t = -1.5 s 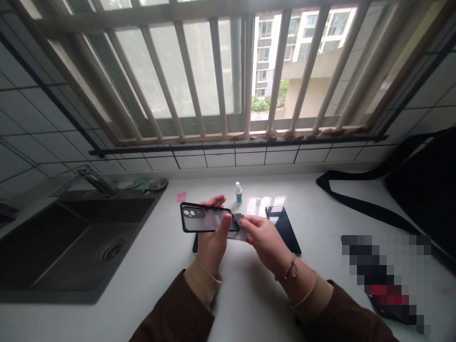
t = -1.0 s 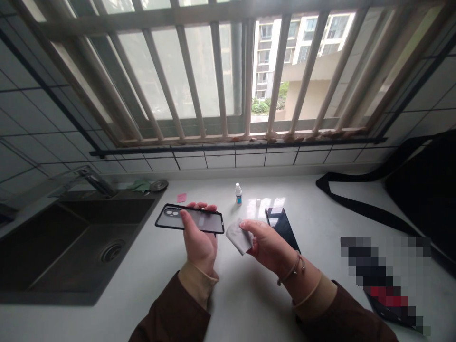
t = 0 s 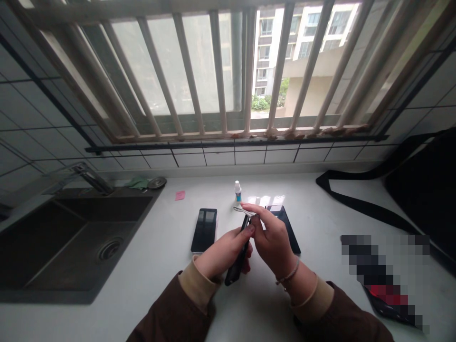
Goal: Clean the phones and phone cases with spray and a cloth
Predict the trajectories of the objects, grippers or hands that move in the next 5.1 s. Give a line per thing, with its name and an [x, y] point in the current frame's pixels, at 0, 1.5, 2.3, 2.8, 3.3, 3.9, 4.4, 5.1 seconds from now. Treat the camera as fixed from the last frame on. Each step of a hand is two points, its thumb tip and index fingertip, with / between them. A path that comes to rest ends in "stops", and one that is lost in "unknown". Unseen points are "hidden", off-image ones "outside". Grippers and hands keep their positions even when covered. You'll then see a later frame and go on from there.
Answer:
translucent black-edged phone case: [241, 251] [220, 218] [208, 216] [197, 214] [231, 230] [216, 221] [222, 223] [239, 247]
small grey cleaning cloth: [246, 212] [222, 240] [236, 226] [226, 239] [259, 200] [221, 233] [221, 235] [241, 210]
left hand: [253, 224]/[252, 247] [221, 206]/[227, 216] [190, 204]/[208, 198] [178, 220]/[191, 200] [220, 205]/[242, 210] [204, 205]/[227, 204] [209, 205]/[232, 208] [238, 213]/[253, 215]
right hand: [255, 217]/[242, 207] [234, 246]/[216, 248] [236, 221]/[228, 219] [225, 239]/[220, 243] [262, 207]/[256, 195] [233, 241]/[215, 235] [233, 241]/[211, 234] [250, 219]/[239, 202]

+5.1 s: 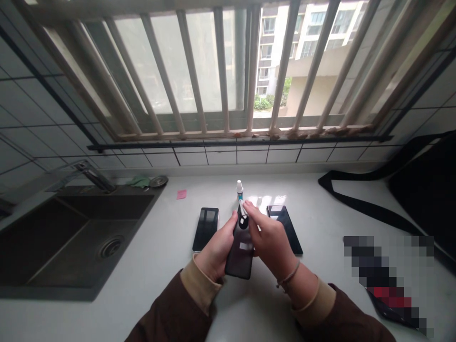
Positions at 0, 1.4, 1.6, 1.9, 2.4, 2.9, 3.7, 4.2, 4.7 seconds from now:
translucent black-edged phone case: [242, 246] [202, 213] [204, 208] [230, 229] [237, 235] [242, 226] [240, 251] stops
small grey cleaning cloth: [244, 209] [226, 234] [232, 242] [249, 230] [245, 228] [249, 225] [276, 201] [279, 203] [276, 199]
left hand: [240, 212]/[255, 215] [178, 202]/[195, 193] [187, 195]/[192, 194] [220, 203]/[213, 198] [233, 212]/[221, 200] [251, 250]/[244, 247] [282, 264]/[268, 245] [286, 257]/[275, 249] [278, 230]/[272, 225]
right hand: [253, 218]/[242, 202] [237, 246]/[221, 242] [242, 243]/[226, 240] [252, 221]/[243, 223] [248, 224]/[239, 224] [251, 223]/[243, 222] [280, 199]/[278, 203] [285, 201]/[282, 203] [281, 195]/[275, 199]

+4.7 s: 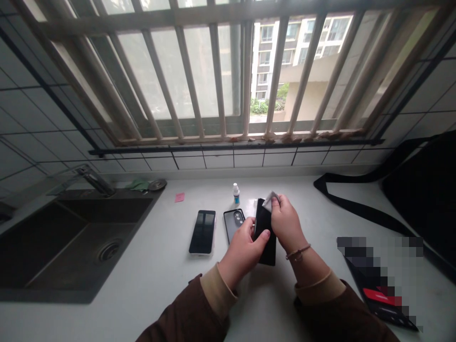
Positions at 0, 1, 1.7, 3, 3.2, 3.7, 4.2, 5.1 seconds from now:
small grey cleaning cloth: [270, 201] [245, 206] [224, 228] [227, 221] [218, 234] [227, 220] [240, 204] [235, 206]
grey-backed smartphone with barcode sticker: [265, 232] [243, 239] [220, 224] [226, 227] [217, 220] [219, 220] [236, 230] [235, 238]
left hand: [271, 232]/[266, 227] [235, 213]/[256, 220] [215, 206]/[232, 206] [222, 208]/[237, 205] [207, 207]/[226, 204] [211, 205]/[232, 201] [231, 207]/[245, 203] [230, 206]/[244, 204]
right hand: [275, 197]/[270, 202] [253, 210]/[244, 204] [236, 239]/[216, 232] [224, 247]/[219, 219] [218, 270]/[208, 238] [226, 243]/[222, 218] [238, 222]/[237, 201] [233, 229]/[229, 204]

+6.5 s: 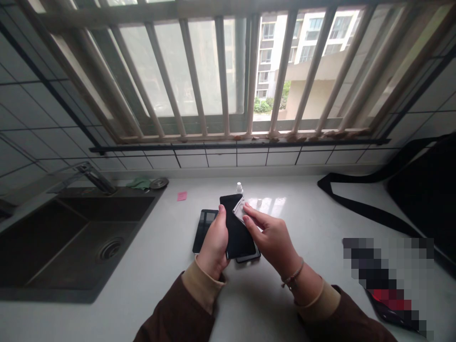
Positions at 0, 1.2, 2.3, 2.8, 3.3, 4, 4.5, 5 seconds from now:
small grey cleaning cloth: [240, 210] [233, 226] [252, 218] [249, 214] [243, 205] [245, 208] [253, 207] [239, 217]
grey-backed smartphone with barcode sticker: [237, 228] [196, 214] [228, 219] [237, 227] [240, 225] [253, 245] [251, 241] [226, 228]
left hand: [225, 206]/[241, 208] [197, 206]/[199, 202] [215, 201]/[229, 204] [231, 209]/[225, 204] [244, 214]/[228, 199] [255, 216]/[262, 209] [244, 210]/[251, 209] unknown
right hand: [246, 219]/[241, 207] [237, 224]/[228, 224] [245, 215]/[238, 214] [245, 217]/[237, 212] [252, 218]/[241, 207] [249, 220]/[241, 202] [261, 210]/[252, 199] [246, 223]/[235, 211]

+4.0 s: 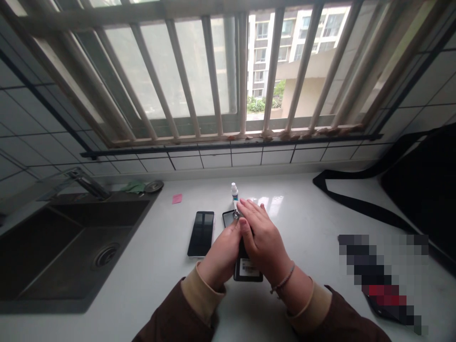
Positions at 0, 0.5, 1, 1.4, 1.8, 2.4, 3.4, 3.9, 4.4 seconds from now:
small grey cleaning cloth: [239, 209] [246, 208] [232, 219] [228, 222] [217, 236] [221, 236] [226, 210] [226, 221] [227, 212]
grey-backed smartphone with barcode sticker: [247, 247] [245, 242] [220, 230] [203, 222] [191, 222] [210, 224] [232, 241] [228, 236] [236, 245]
left hand: [248, 218]/[255, 209] [237, 211]/[245, 210] unknown
right hand: [242, 221]/[234, 203] [254, 211]/[245, 200] [239, 224]/[228, 213] [232, 226]/[224, 219] [222, 238]/[214, 233] [229, 234]/[223, 232] [225, 242]/[220, 213] [228, 238]/[221, 222] [228, 237]/[221, 214]

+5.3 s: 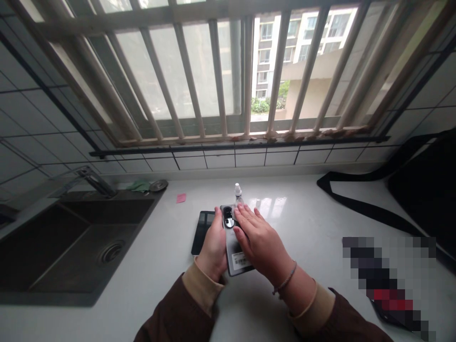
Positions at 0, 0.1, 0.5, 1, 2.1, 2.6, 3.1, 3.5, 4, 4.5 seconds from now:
small grey cleaning cloth: [238, 211] [236, 215] [225, 232] [226, 219] [242, 227] [242, 232] [260, 216] [257, 221] [253, 226] hidden
grey-backed smartphone with barcode sticker: [237, 240] [233, 238] [215, 225] [208, 223] [210, 226] [235, 240] [248, 225] [245, 233] [243, 234] [244, 236]
left hand: [224, 207]/[243, 203] [220, 206]/[240, 203] [195, 211]/[218, 205] [185, 217]/[206, 204] [186, 207]/[207, 206] unknown
right hand: [237, 229]/[231, 210] [237, 230]/[230, 214] [227, 250]/[220, 237] [232, 241]/[222, 228] [246, 226]/[237, 229] [233, 230]/[233, 242] [252, 212]/[256, 228] [249, 219]/[256, 233] [247, 223]/[249, 228] unknown

